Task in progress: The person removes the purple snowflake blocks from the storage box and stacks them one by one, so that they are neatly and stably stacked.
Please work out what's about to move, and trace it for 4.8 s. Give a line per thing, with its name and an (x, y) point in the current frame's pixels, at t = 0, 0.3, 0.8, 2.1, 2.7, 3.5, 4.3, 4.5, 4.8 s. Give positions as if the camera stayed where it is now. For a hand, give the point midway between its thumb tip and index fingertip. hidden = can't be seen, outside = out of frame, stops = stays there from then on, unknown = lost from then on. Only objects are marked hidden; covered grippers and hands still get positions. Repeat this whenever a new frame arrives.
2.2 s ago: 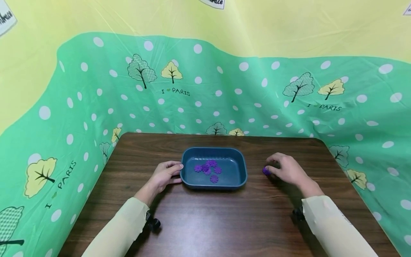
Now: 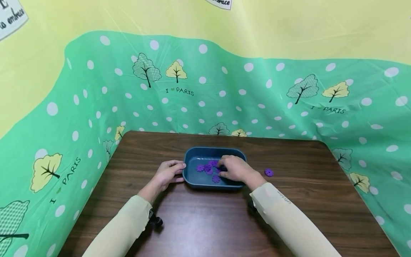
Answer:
purple snowflake block: (220, 170) (220, 170) (220, 170) (221, 170) (224, 167) (235, 162) (251, 162) (257, 164) (264, 166)
right hand: (224, 172) (224, 172) (224, 172) (224, 171) (228, 168) (240, 165) (258, 164) (263, 166) (271, 168)

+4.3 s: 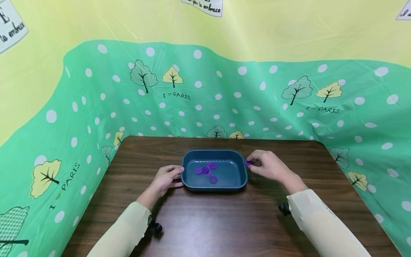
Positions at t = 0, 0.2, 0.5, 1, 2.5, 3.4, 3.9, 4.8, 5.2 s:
purple snowflake block: (249, 163) (254, 165) (262, 167) (267, 171) stops
right hand: (255, 165) (260, 166) (268, 168) (275, 172) (273, 174) (263, 160) (244, 159) (220, 176) (218, 179)

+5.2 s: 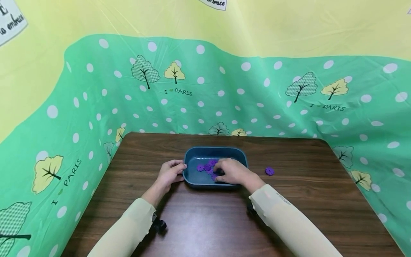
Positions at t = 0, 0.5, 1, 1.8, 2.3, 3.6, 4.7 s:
purple snowflake block: (215, 176) (216, 176) (216, 176) (217, 175) (217, 174) (222, 169) (238, 162)
right hand: (220, 177) (220, 178) (221, 178) (221, 177) (222, 177) (226, 170) (243, 164)

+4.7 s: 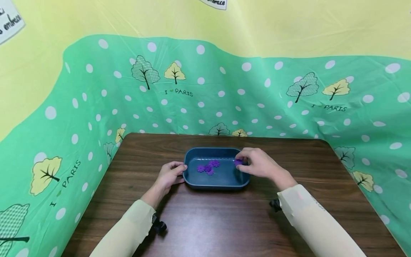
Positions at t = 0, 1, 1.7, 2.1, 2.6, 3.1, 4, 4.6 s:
purple snowflake block: (238, 163) (265, 165) (270, 171) stops
right hand: (243, 165) (271, 166) (280, 172) (278, 173) (277, 173) (277, 173) (268, 164) (249, 155)

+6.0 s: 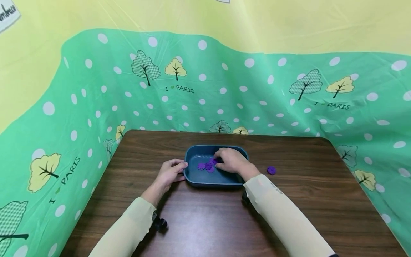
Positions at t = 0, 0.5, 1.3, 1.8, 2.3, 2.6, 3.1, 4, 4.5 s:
purple snowflake block: (216, 161) (216, 162) (216, 162) (218, 162) (223, 159) (228, 159) (239, 159) (258, 162) (270, 165)
right hand: (221, 163) (221, 163) (220, 163) (222, 163) (227, 160) (232, 160) (243, 161) (263, 163) (276, 166)

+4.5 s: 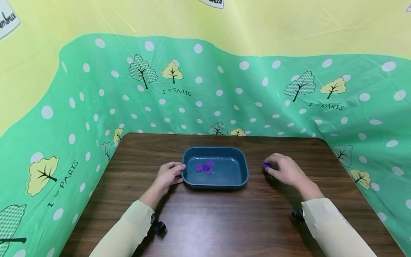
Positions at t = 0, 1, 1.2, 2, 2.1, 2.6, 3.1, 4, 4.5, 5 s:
right hand: (272, 166) (275, 172) (275, 172) (275, 171) (275, 170) (271, 161) (253, 156) (222, 158) (216, 164) (218, 168)

